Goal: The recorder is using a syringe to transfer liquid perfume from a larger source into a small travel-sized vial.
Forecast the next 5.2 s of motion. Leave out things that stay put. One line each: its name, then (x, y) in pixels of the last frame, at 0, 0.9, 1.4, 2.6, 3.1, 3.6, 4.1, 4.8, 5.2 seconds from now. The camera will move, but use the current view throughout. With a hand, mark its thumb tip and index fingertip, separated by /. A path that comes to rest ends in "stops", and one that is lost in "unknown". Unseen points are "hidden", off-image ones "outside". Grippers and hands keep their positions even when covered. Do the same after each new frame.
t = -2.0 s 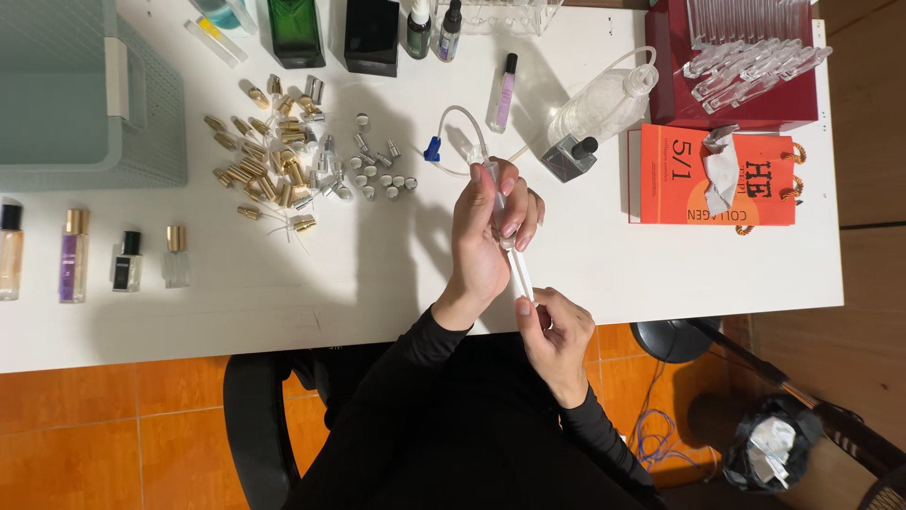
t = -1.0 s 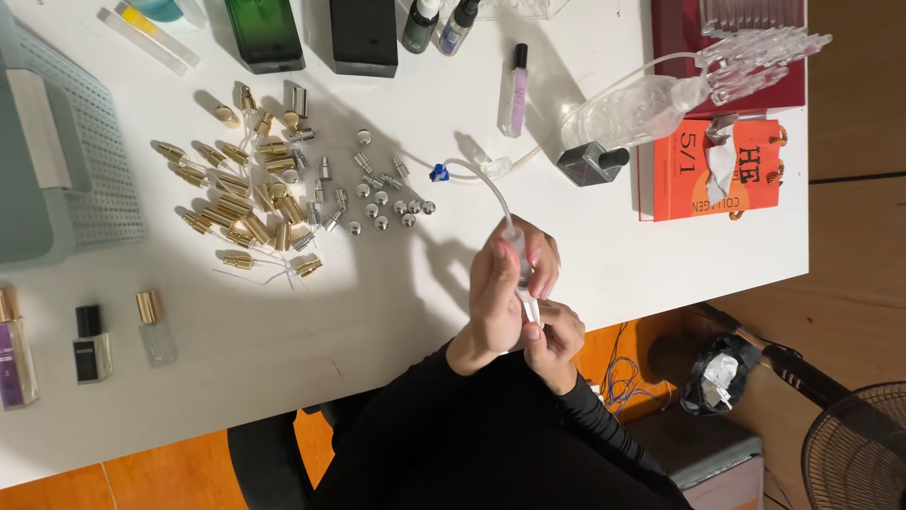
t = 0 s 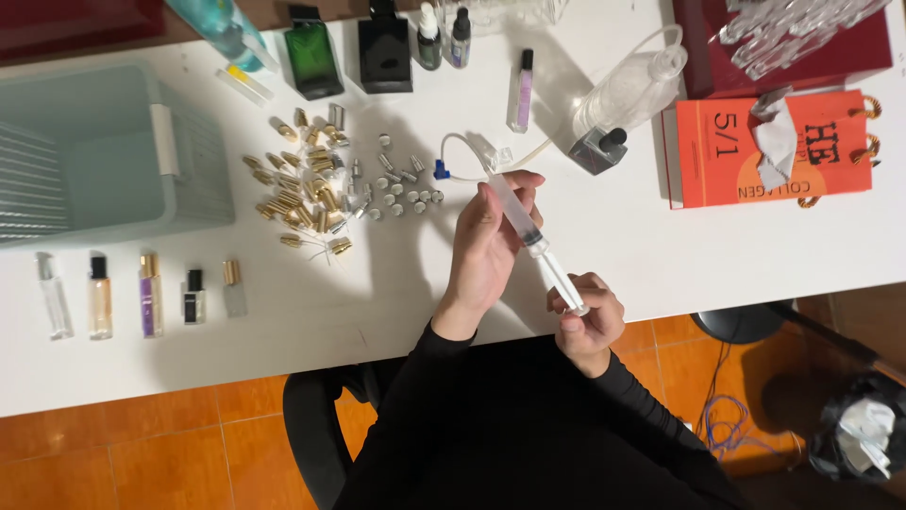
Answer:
clear plastic syringe: (535, 242) (628, 258) (696, 257) (899, 148) outside (630, 164) (566, 181) (608, 184) (615, 163)
clear tubing with blue connector: (440, 170) (479, 228) (507, 256) (671, 217) (593, 308) (535, 231) (489, 177) (498, 152) (510, 143)
left hand: (484, 189)/(538, 187) (551, 241)/(570, 211) (594, 268)/(608, 233) (687, 226)/(689, 226) (623, 210)/(634, 229) (236, 88)/(322, 105) (111, 86)/(200, 97) (454, 171)/(441, 124) (474, 152)/(476, 127)
right hand: (567, 320)/(568, 298) (608, 315)/(650, 234) (712, 281)/(693, 251) outside/(897, 207) outside (562, 212)/(557, 126) (540, 201)/(519, 164) (552, 192)/(550, 163) (562, 195)/(548, 113)

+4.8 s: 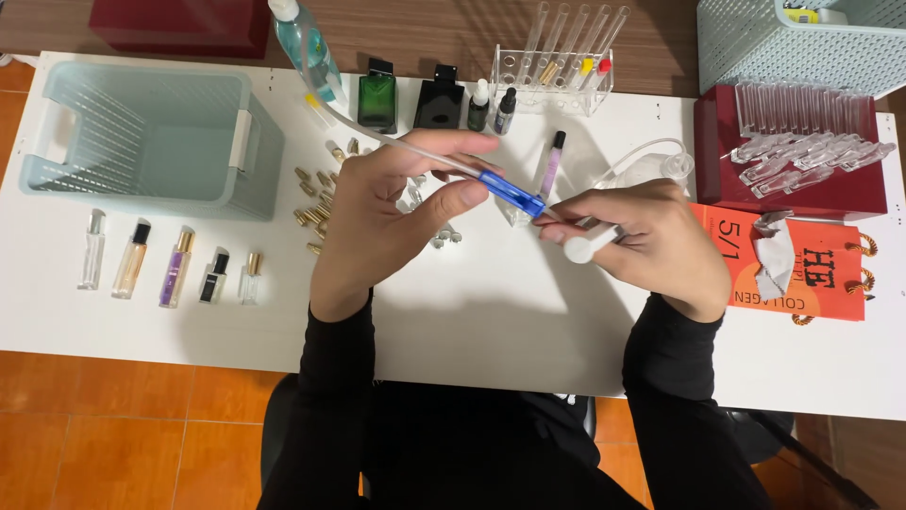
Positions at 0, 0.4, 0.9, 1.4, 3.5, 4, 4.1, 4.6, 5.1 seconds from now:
clear plastic syringe: (597, 238) (601, 220) (585, 225) (570, 220) (871, 172) (867, 178) (866, 179) (861, 188) (861, 191)
clear tubing with blue connector: (512, 194) (577, 198) (578, 203) (564, 211) (525, 237) (546, 267) stops
small clear glass vial: (526, 226) (526, 226) (526, 226) (526, 226) (526, 226) (526, 226) (526, 226) (534, 230) (570, 227)
left hand: (477, 196)/(474, 163) (495, 190)/(500, 174) (505, 200)/(513, 181) (507, 211)/(517, 200) (519, 226)/(519, 207) (540, 248)/(528, 203) (535, 251)/(528, 206) (540, 240)/(534, 222) (581, 245)/(587, 209)
right hand: (552, 236)/(554, 215) (558, 237)/(555, 174) (557, 232)/(543, 192) (527, 235)/(537, 210) (886, 336)/(871, 324) unknown

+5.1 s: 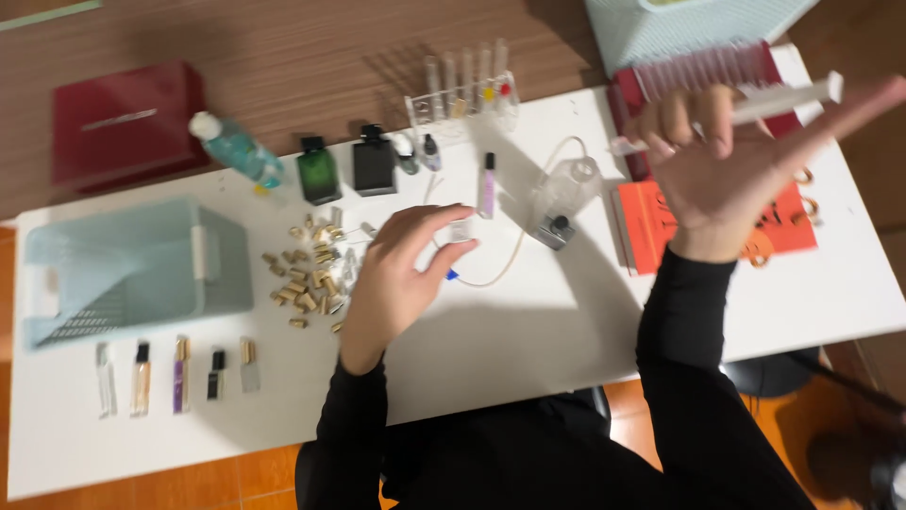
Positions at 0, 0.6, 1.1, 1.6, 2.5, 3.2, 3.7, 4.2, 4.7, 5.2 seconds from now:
clear plastic syringe: (725, 116) (673, 112) (665, 116) (668, 114) (666, 123) (597, 166) (580, 169) (583, 168) (570, 172) (549, 182)
small clear glass vial: (459, 231) (459, 219) (445, 221) (460, 218) (467, 212) (483, 232) (469, 232) stops
left hand: (476, 244)/(468, 209) (469, 241)/(454, 209) (460, 247)/(447, 211) (472, 247)/(461, 207) (476, 239)/(465, 202) (502, 258)/(496, 225) stops
right hand: (905, 118)/(745, 166) (774, 80)/(692, 157) (756, 85)/(684, 157) (753, 74)/(687, 153) (776, 82)/(683, 164) (690, 112)/(616, 193) (673, 114)/(604, 193) (659, 113)/(606, 189) (626, 119)/(606, 195) (579, 139)/(565, 148)

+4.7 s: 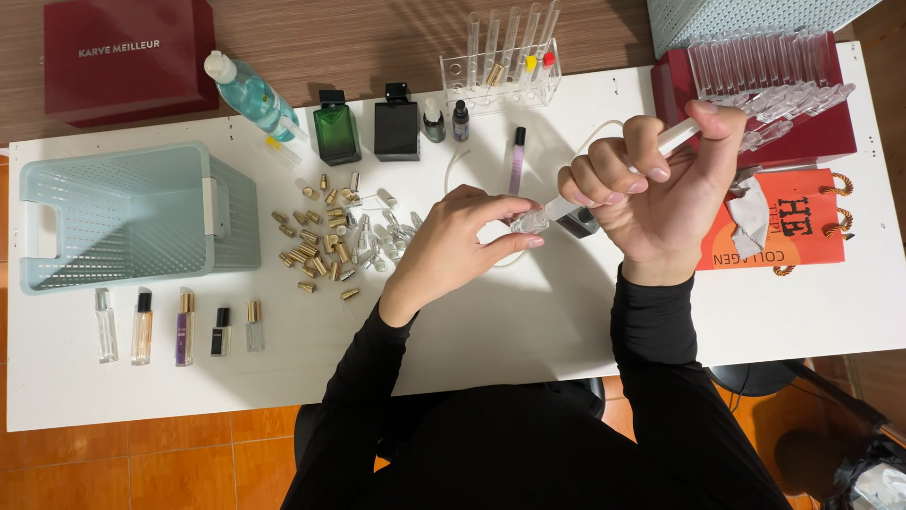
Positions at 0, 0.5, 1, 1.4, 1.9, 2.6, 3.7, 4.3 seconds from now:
clear plastic syringe: (630, 163) (608, 172) (590, 159) (712, 129) (724, 130) (708, 169) (550, 164) (539, 190)
clear tubing with blue connector: (500, 264) (500, 264) (500, 264) (500, 264) (500, 264) (469, 301) (330, 368) (305, 378)
small clear glass vial: (529, 222) (532, 223) (509, 232) (482, 232) stops
left hand: (540, 244)/(534, 209) (540, 247)/(531, 210) (523, 239)/(516, 207) (489, 233)/(482, 217) (480, 214)/(456, 168) (459, 179)/(460, 172) (431, 171)/(432, 152) (445, 190)/(442, 169)
right hand: (709, 110)/(667, 194) (652, 127)/(635, 137) (627, 149)/(617, 138) (731, 124)/(754, 99) (747, 128)/(787, 94) (740, 154)/(758, 134) (542, 178)/(549, 143) (511, 207)/(516, 166)

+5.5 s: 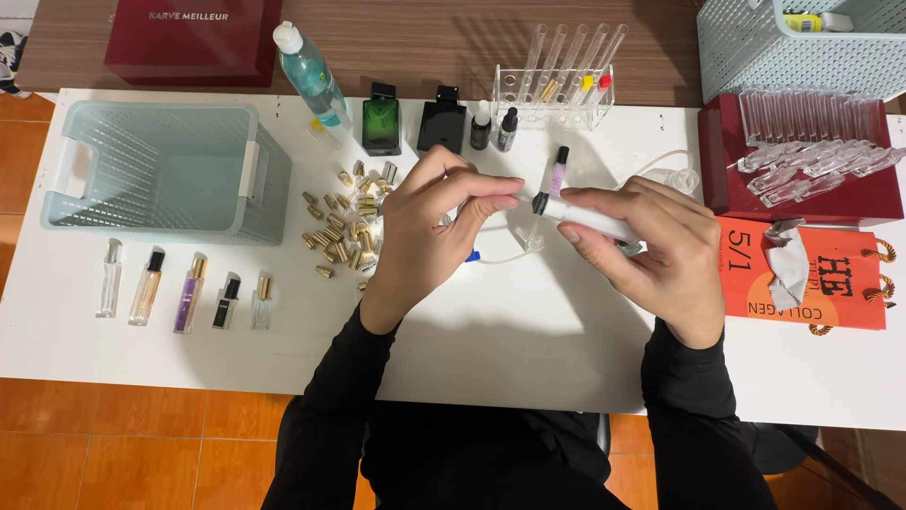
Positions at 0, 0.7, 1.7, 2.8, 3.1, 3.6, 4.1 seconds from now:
clear plastic syringe: (592, 220) (567, 226) (807, 231) (625, 301) (615, 274) (575, 260) (569, 270)
clear tubing with blue connector: (473, 256) (485, 246) (536, 222) (501, 243) (495, 234) (490, 208) (483, 198)
left hand: (504, 195)/(514, 182) (490, 187)/(504, 186) (534, 232)/(552, 224) (604, 274)/(642, 298) (581, 249)/(623, 285) (545, 199)/(579, 239) (535, 193)/(569, 236)
right hand: (563, 228)/(578, 198) (545, 232)/(560, 204) (802, 254)/(818, 214) (634, 335)/(669, 311) (628, 319)/(611, 323) (581, 321)/(590, 334) (576, 333)/(580, 345)

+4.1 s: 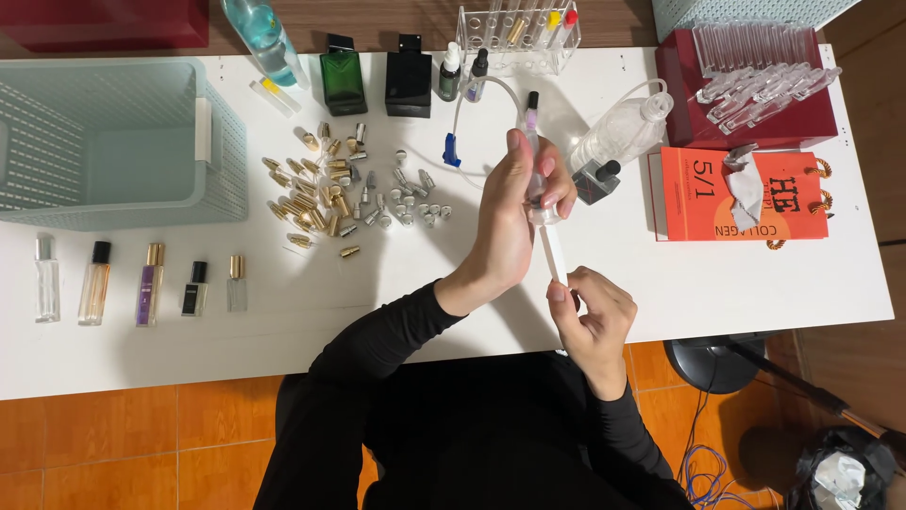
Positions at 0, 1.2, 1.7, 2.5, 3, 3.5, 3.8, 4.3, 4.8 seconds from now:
clear plastic syringe: (545, 215) (572, 226) (689, 207) (678, 92) (671, 98) (678, 110) (677, 118) (686, 150) (707, 161)
clear tubing with blue connector: (450, 150) (463, 160) (502, 159) (548, 239) (544, 246) (542, 243) (538, 242) (568, 207) (588, 226)
left hand: (507, 134)/(544, 179) (539, 154)/(588, 171) (549, 195)/(594, 187) (538, 178)/(554, 175) (546, 186)/(561, 190) (558, 185)/(566, 191) (554, 186)/(561, 206) (558, 208)/(562, 248) (573, 223)/(573, 264)
right hand: (556, 279)/(560, 291) (588, 293)/(591, 295) (695, 238)/(700, 186) (722, 71)/(679, 74) (812, 56)/(697, 125) (790, 61)/(697, 138) (791, 66)/(696, 143) (829, 94)/(708, 166) (829, 105)/(724, 178)

